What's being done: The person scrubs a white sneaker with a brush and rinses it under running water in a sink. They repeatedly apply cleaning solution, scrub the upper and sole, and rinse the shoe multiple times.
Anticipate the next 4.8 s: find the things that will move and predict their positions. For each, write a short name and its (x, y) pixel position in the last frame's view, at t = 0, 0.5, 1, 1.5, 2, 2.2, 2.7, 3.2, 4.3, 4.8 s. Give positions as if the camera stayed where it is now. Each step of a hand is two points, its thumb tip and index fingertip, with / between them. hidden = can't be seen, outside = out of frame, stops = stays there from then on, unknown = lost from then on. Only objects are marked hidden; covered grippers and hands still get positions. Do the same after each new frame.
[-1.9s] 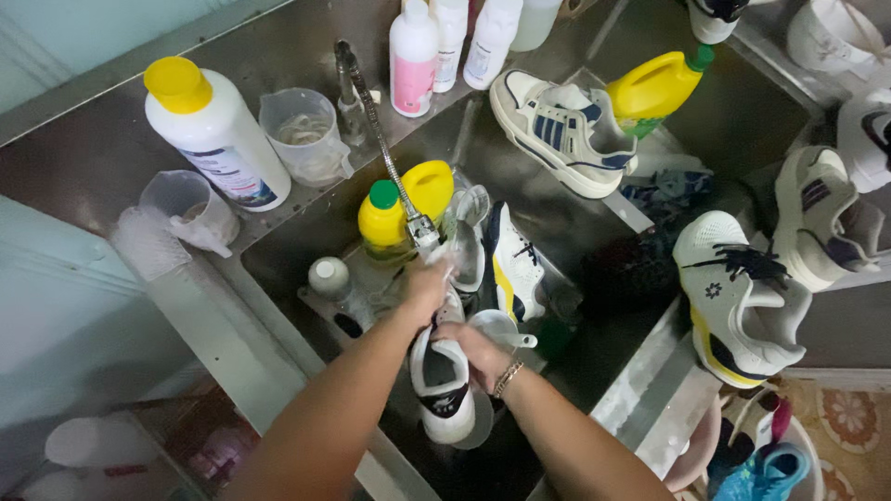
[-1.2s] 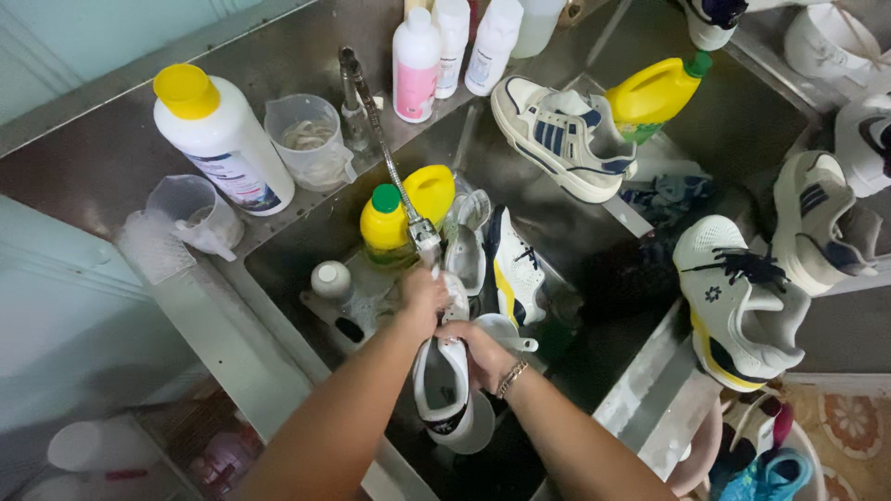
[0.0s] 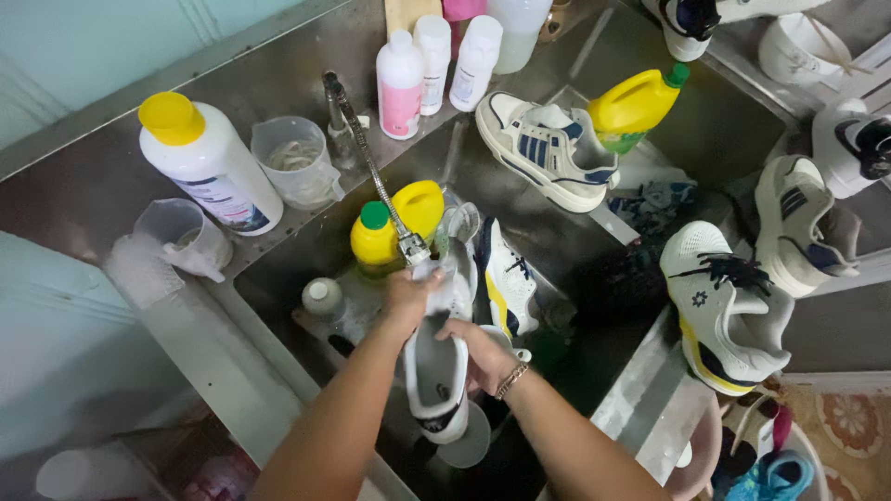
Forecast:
white sneaker with black swoosh: (439, 354) (436, 362) (444, 351) (463, 299) (480, 280) (481, 278) (503, 262) (516, 291) (476, 332) (458, 354)
left hand: (439, 276)/(439, 277) (441, 270)/(445, 280) (451, 283)/(451, 283) (427, 277)/(427, 282) (443, 275)/(444, 284) (439, 288)/(441, 304) (449, 315)/(457, 303) (443, 282)/(465, 267) (443, 313)/(476, 315) (412, 351)/(450, 338)
right hand: (442, 333)/(436, 351) (439, 337)/(436, 359) (448, 321)/(438, 331) (467, 297)/(461, 307) (481, 293)/(492, 288) (486, 293)/(498, 287) (497, 284)/(525, 252) (497, 295)/(527, 268) (520, 306)/(514, 298) outside/(733, 485)

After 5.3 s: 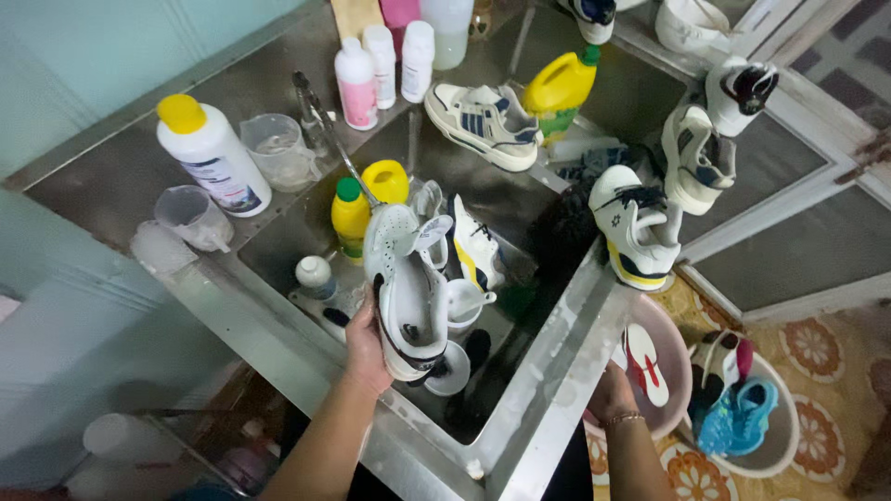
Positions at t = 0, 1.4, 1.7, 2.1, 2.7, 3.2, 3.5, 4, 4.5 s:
white sneaker with black swoosh: (406, 289) (390, 271) (386, 269) (380, 270) stops
black spray nozzle: hidden (565, 394) (537, 370) (536, 360) (536, 344) (519, 342) (513, 323) (526, 327) (506, 333)
left hand: (367, 289)/(399, 277) (350, 269)/(388, 261) (345, 267)/(380, 262) (342, 268)/(377, 262) (340, 268)/(379, 261) (339, 268)/(374, 260) (345, 266)/(374, 260) (335, 264)/(373, 256) (336, 267)/(369, 255)
right hand: (594, 353)/(574, 348) (583, 406)/(558, 383) (556, 377)/(514, 384) (562, 361)/(516, 377) (559, 337)/(514, 355) (539, 330)/(503, 359) (530, 310)/(496, 338) (550, 330)/(505, 349) (529, 330)/(491, 356)

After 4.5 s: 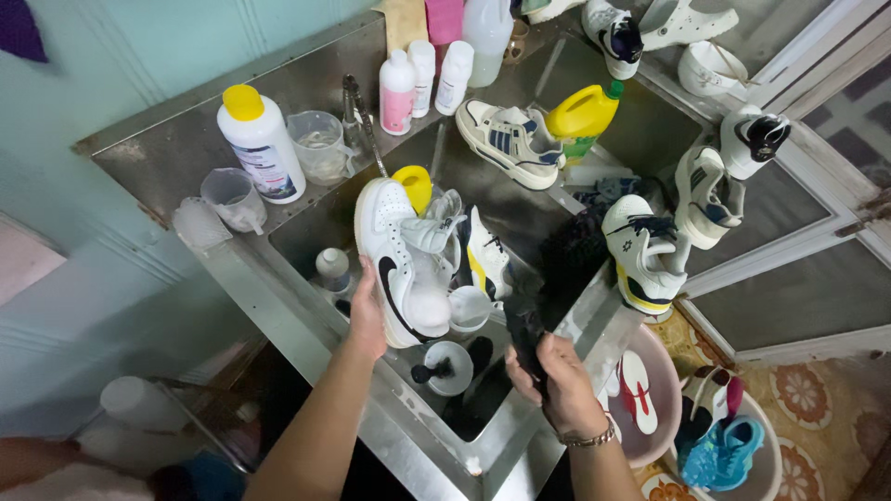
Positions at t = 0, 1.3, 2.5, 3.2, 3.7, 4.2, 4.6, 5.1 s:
white sneaker with black swoosh: (402, 263) (393, 258) (378, 253) (384, 258) (388, 266) (408, 286) (386, 247) (388, 256)
black spray nozzle: (526, 337) (473, 307) (506, 331) (725, 411) hidden hidden hidden hidden
left hand: (363, 259)/(393, 251) (366, 263)/(378, 258) (357, 255)/(367, 256) (352, 259)/(376, 254) (354, 263)/(383, 256) (372, 289)/(401, 287) (395, 281)/(363, 250) (388, 278)/(368, 260)
right hand: (550, 335)/(509, 358) (451, 329)/(467, 323) (524, 325)/(498, 350) (734, 411)/(693, 416) (622, 449)/(627, 450) (412, 348)/(428, 306) (466, 316)/(463, 310) (492, 319)/(494, 296)

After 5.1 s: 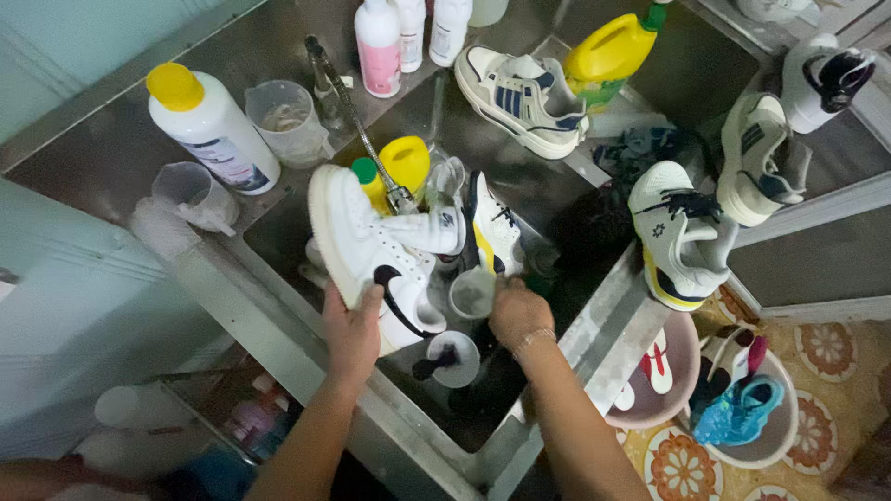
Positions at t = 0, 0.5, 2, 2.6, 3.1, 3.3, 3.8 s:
white sneaker with black swoosh: (376, 260) (426, 331) (412, 347) (413, 363) (414, 369) (409, 365) (426, 365)
white-handled scrub brush: (479, 298) (479, 312) (467, 420) (508, 350) (489, 362) (497, 366) (471, 352)
left hand: (378, 285)/(355, 258) (408, 337)/(370, 302) (475, 413)/(459, 405) (440, 449)/(414, 446) (423, 468)/(387, 464) (422, 469)/(387, 463) (386, 425)/(385, 389)
right hand: (502, 306)/(504, 280) (460, 360)/(451, 325) (497, 436)/(485, 414) (511, 367)/(514, 338) (480, 375)/(480, 377) (475, 372)/(483, 384) (445, 396)/(442, 355)

